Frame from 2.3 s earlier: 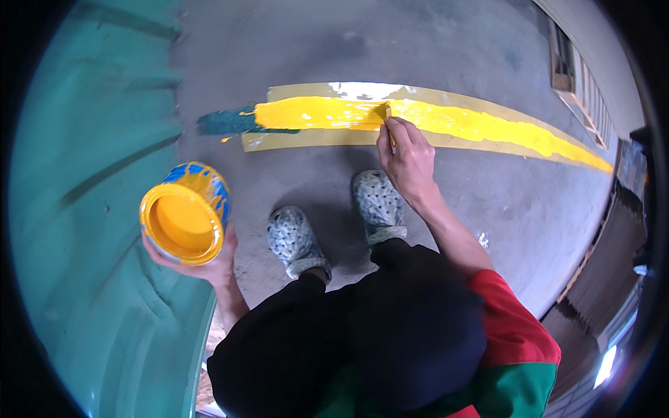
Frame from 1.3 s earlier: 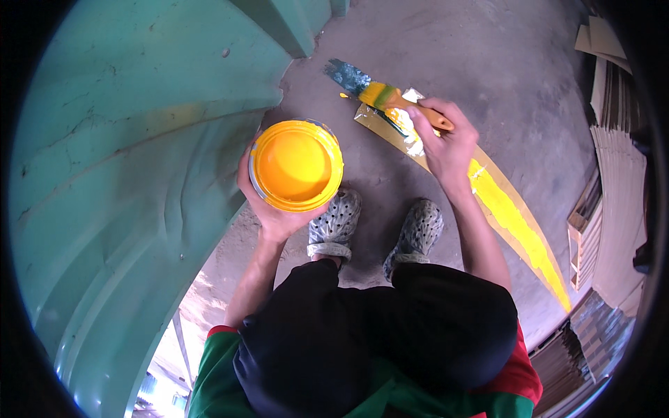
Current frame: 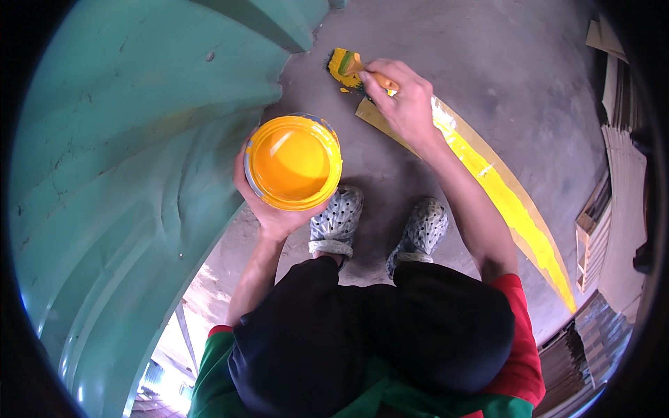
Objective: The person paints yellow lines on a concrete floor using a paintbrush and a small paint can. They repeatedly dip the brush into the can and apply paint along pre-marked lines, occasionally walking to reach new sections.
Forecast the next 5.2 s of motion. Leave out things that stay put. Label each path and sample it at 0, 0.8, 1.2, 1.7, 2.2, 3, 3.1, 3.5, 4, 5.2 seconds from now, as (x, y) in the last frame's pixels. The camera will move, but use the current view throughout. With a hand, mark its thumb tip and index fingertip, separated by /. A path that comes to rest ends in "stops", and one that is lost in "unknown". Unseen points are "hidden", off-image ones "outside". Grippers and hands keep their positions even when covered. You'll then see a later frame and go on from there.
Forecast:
small can of yellow paint: (293, 163) (286, 168) (287, 165) (281, 168) (294, 164) (293, 165) (294, 165) (289, 167) (278, 174) (283, 171)
paintbrush with orange handle: (364, 73) (358, 72) (411, 114) (396, 73) (484, 105) (446, 150) (445, 149) (435, 142) (405, 129) (413, 122)
left hand: (333, 194)/(244, 146) (327, 199)/(233, 155) (327, 196)/(233, 153) (322, 197)/(227, 157) (330, 196)/(239, 150) (324, 194)/(234, 151) (324, 193)/(234, 150) (322, 195)/(231, 152) (311, 199)/(219, 160) (307, 192)/(216, 159)
right hand: (369, 77)/(374, 70) (356, 74)/(365, 69) (405, 111)/(409, 107) (402, 71)/(407, 67) (501, 87)/(500, 92) (401, 143)/(404, 132) (400, 144)/(403, 133) (386, 140)/(391, 133) (356, 130)/(362, 123) (362, 112)/(370, 106)

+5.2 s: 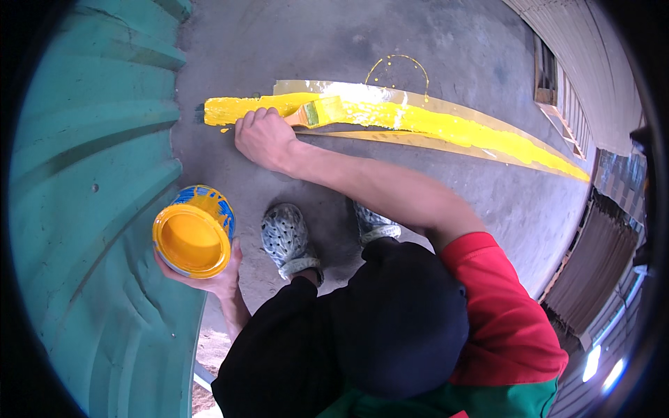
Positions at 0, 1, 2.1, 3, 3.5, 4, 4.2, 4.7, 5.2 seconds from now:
small can of yellow paint: (194, 234) (193, 234) (226, 196) stops
paintbrush with orange handle: (300, 116) (318, 148) (445, 84) (490, 110) (491, 113) (456, 115) (455, 119) (453, 129) (461, 122)
long strip of tan tape: (429, 143) (429, 143) (429, 143) (397, 143) (419, 145) (410, 144) stops
left hand: (233, 236)/(152, 250) (237, 238)/(155, 248) (259, 208)/(198, 196) (265, 158)/(265, 157) (260, 153)/(262, 154) (261, 153)/(266, 156) (262, 151)/(267, 155) (261, 149)/(264, 153) (259, 146)/(257, 147)
right hand: (250, 138)/(254, 128) (279, 174)/(278, 163) (423, 73)/(429, 60) (472, 69)/(475, 65) (500, 69)/(488, 62) (488, 92)/(467, 86) (488, 106)/(467, 99) (471, 120)/(466, 125) (480, 116)/(473, 119)

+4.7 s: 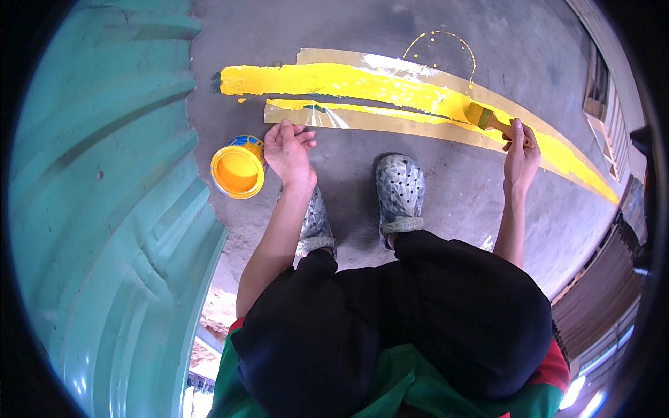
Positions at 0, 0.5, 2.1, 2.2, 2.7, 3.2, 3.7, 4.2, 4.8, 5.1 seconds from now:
paintbrush with orange handle: (497, 124) (506, 118) (505, 120) (504, 119) (504, 122) (505, 120) (504, 119) (501, 123) (423, 106) (504, 131)
left hand: (284, 120)/(287, 123) (278, 119)/(277, 120) (284, 113)/(284, 118) (290, 113)/(285, 118) (310, 136)/(279, 128) (338, 142)/(286, 120) (336, 133)/(283, 113) (338, 147)/(292, 116) (238, 244)/(272, 225) (219, 292)/(283, 268)
right hand: (517, 120)/(511, 123) (528, 118)/(519, 118) (528, 117)/(518, 117) (526, 117)/(517, 119) (526, 119)/(516, 122) (528, 119)/(519, 120) (529, 118)/(518, 118) (509, 121)/(509, 121) (430, 111)/(432, 107) (516, 135)/(514, 133)

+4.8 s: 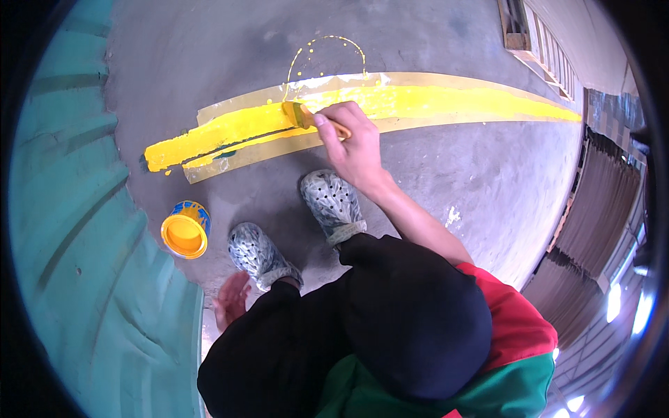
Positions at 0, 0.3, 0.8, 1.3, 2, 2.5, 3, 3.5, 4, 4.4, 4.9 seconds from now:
small can of yellow paint: (185, 231) (185, 231) (185, 231) (185, 231) (185, 231) (185, 231) (183, 234) (183, 233) (168, 238) (147, 231) hidden
paintbrush with orange handle: (311, 120) (415, 106) (386, 102) (261, 127) (164, 170) (148, 171) (230, 145) (226, 143) (218, 148) (175, 197) hidden
left hand: (206, 297)/(232, 271) (198, 341)/(246, 307) outside/(197, 369) outside/(200, 391) outside/(207, 396) (194, 344)/(194, 336) (218, 234)/(173, 249) (216, 225)/(169, 242) (209, 229)/(152, 240) (204, 225)/(125, 229) unknown
right hand: (319, 122)/(321, 117) (428, 104)/(427, 102) (387, 100)/(389, 99) (248, 127)/(254, 124) (157, 172)/(161, 165) (144, 172)/(150, 164) (270, 124)/(255, 129) (269, 121)/(253, 127) (263, 120)/(242, 128) (201, 159)/(196, 165) unknown

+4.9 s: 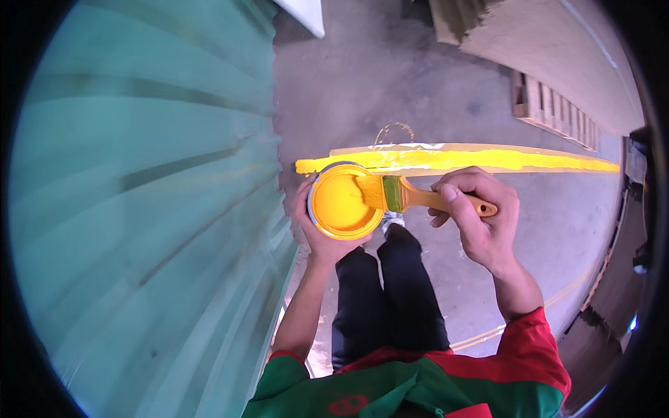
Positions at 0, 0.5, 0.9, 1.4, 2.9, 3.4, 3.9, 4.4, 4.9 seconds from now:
small can of yellow paint: (346, 202) hidden hidden outside outside (544, 413) (582, 377) (609, 340) (623, 313)
paintbrush with orange handle: (418, 196) hidden hidden outside outside outside (576, 388) hidden hidden

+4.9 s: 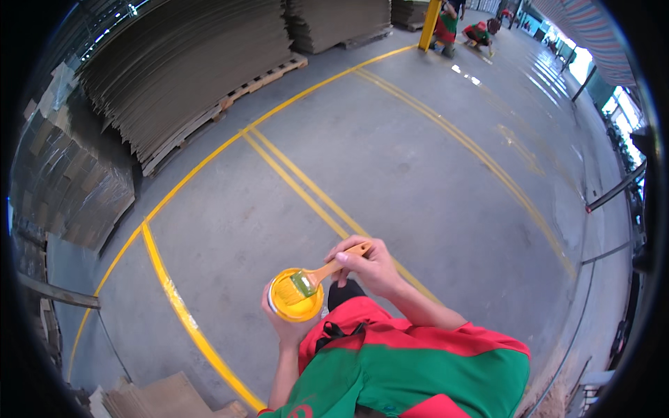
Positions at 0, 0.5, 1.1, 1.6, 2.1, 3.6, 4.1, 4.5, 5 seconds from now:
small can of yellow paint: (296, 296) (217, 195) (173, 130) (181, 89) (199, 67) (202, 65) (204, 69) (201, 91) (206, 173)
paintbrush with orange handle: (319, 275) (220, 151) (175, 107) (187, 69) (196, 56) (191, 55) (189, 60) (173, 90) (158, 175)
left hand: (319, 306)/(269, 287) (234, 204)/(200, 188) (180, 137)/(165, 125) (187, 97)/(183, 85) (202, 81)/(209, 65) (196, 78)/(209, 58) (198, 82)/(212, 64) (191, 105)/(209, 89) (191, 182)/(216, 184)
right hand: (340, 255)/(334, 257) (233, 135)/(232, 140) (184, 95)/(184, 99) (183, 68)/(185, 70) (193, 54)/(195, 56) (190, 51)/(192, 54) (190, 55)/(191, 58) (173, 83)/(175, 86) (157, 170)/(160, 174)

